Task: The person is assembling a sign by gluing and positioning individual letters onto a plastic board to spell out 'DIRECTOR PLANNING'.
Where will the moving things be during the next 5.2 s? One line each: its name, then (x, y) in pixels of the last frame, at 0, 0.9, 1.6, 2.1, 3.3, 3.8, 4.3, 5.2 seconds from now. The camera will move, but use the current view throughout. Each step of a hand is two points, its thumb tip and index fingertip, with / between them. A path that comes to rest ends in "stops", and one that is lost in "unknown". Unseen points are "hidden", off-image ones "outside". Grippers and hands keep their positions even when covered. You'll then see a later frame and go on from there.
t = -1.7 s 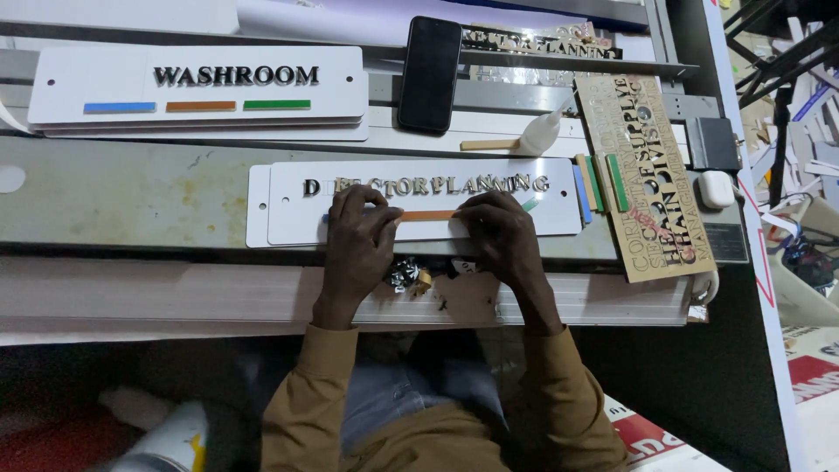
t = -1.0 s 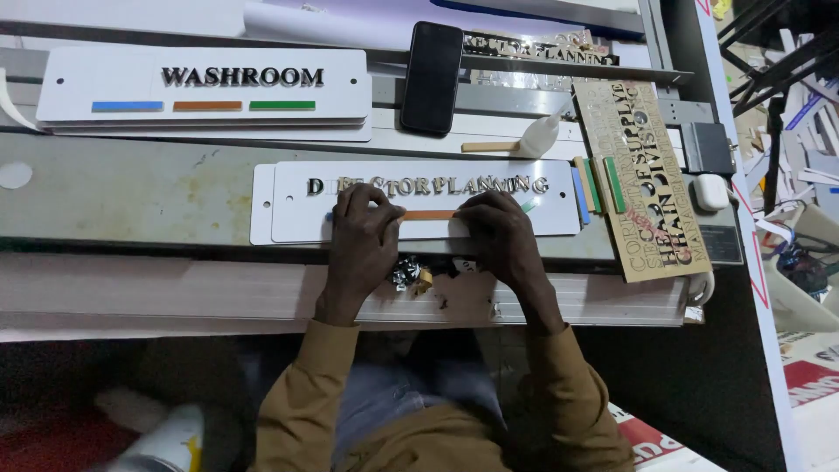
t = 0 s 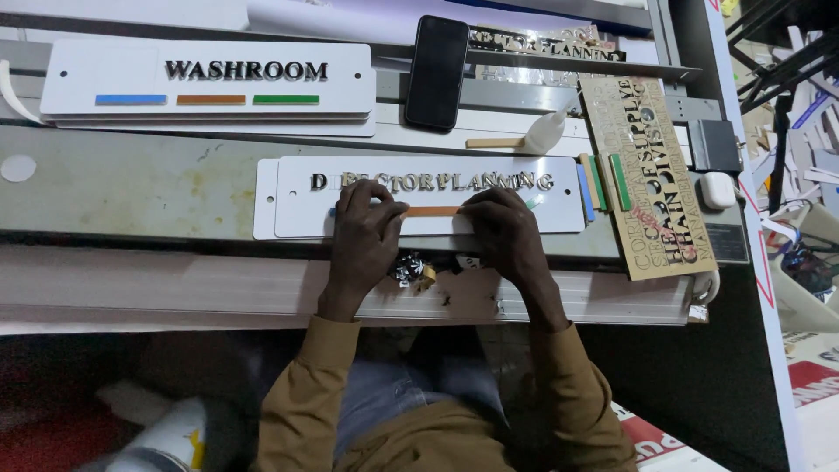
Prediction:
left hand: (399, 214)/(404, 211) (398, 220)/(410, 217) (394, 221)/(408, 218) (397, 220)/(408, 219) (427, 239)/(442, 224) (413, 227)/(439, 186) (415, 224)/(437, 193) (425, 246)/(442, 195)
right hand: (470, 219)/(462, 214) (471, 221)/(454, 212) (473, 231)/(464, 211) (474, 229)/(463, 216) (483, 237)/(470, 226) (484, 233)/(467, 226) (468, 218)/(449, 208) (478, 228)/(450, 219)

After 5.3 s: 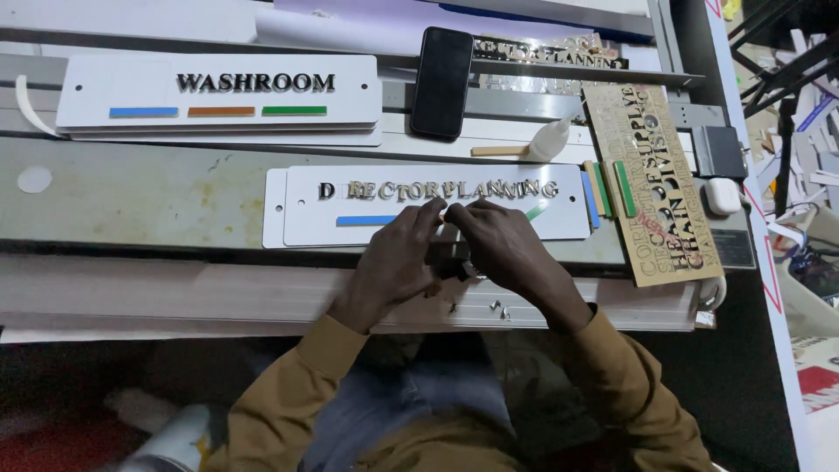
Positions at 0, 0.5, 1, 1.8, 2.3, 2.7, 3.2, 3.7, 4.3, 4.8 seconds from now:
left hand: (431, 260)/(450, 200) (419, 245)/(445, 200) (438, 250)/(447, 207) (436, 247)/(447, 202) (424, 238)/(443, 207) (412, 237)/(431, 212) (412, 229)/(432, 211) (399, 238)/(421, 220) (410, 236)/(429, 218) (432, 240)/(447, 213)
right hand: (479, 235)/(455, 224) (452, 258)/(444, 227) (482, 236)/(451, 218) (487, 226)/(448, 208) (493, 229)/(457, 212) (500, 233)/(458, 205) (492, 243)/(447, 206) (487, 240)/(456, 215) (495, 243)/(460, 215) (487, 242)/(459, 221)

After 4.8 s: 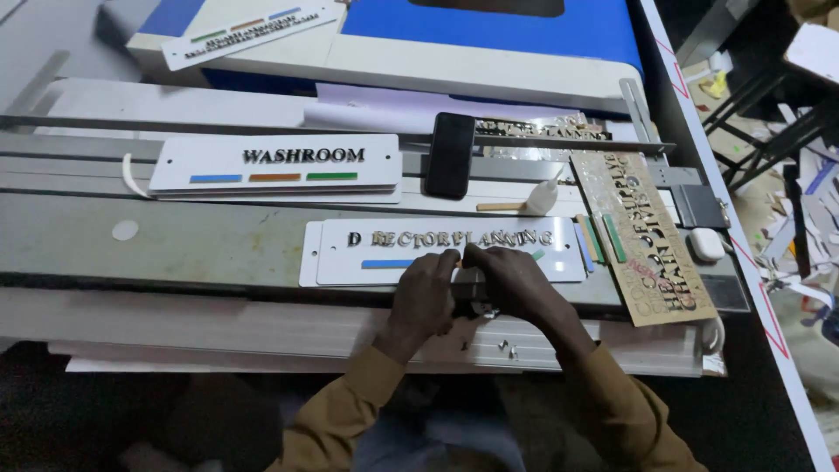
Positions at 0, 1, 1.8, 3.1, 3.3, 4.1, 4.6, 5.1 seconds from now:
orange-brown strip: (458, 264) (367, 264) stops
green strip: (536, 256) (536, 256) (536, 256) (450, 273) (446, 276) (434, 307) stops
white DIRECTOR PLANNING sign board: (450, 250) (444, 255) (428, 256) (367, 253) stops
left hand: (444, 279)/(456, 256) (485, 293)/(490, 283) (463, 292)/(473, 287) (432, 285)/(450, 264) (432, 284)/(447, 264) (435, 323)/(437, 289) stops
right hand: (492, 281)/(466, 262) (589, 269)/(583, 256) (567, 271)/(563, 251) (484, 279)/(478, 270) (461, 279)/(459, 269) (442, 300)/(440, 295) (435, 306)/(437, 300) (435, 300)/(434, 296)

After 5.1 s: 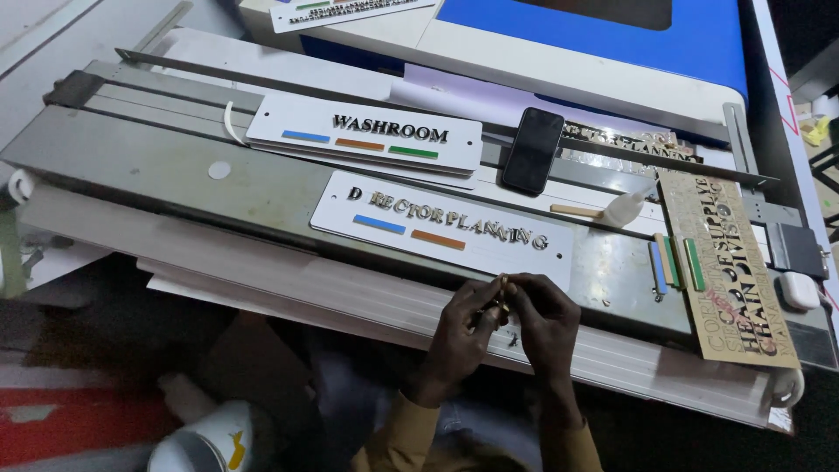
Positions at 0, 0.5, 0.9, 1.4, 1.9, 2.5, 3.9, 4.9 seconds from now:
green strip: (502, 288) (504, 288) (505, 288) (503, 287) (505, 286) (512, 295) (498, 287) (479, 275)
left hand: (496, 308)/(504, 274) (497, 306)/(507, 278) (499, 309)/(510, 274) (497, 307)/(511, 278) (498, 306)/(510, 276) (505, 310)/(519, 285) (493, 306)/(490, 270) (478, 280)/(463, 249)
right hand: (505, 284)/(506, 279) (509, 287)/(510, 281) (512, 288)/(510, 281) (508, 289)/(508, 282) (509, 286)/(508, 281) (515, 289)/(516, 286) (518, 285)/(514, 284) (616, 289)/(609, 285)

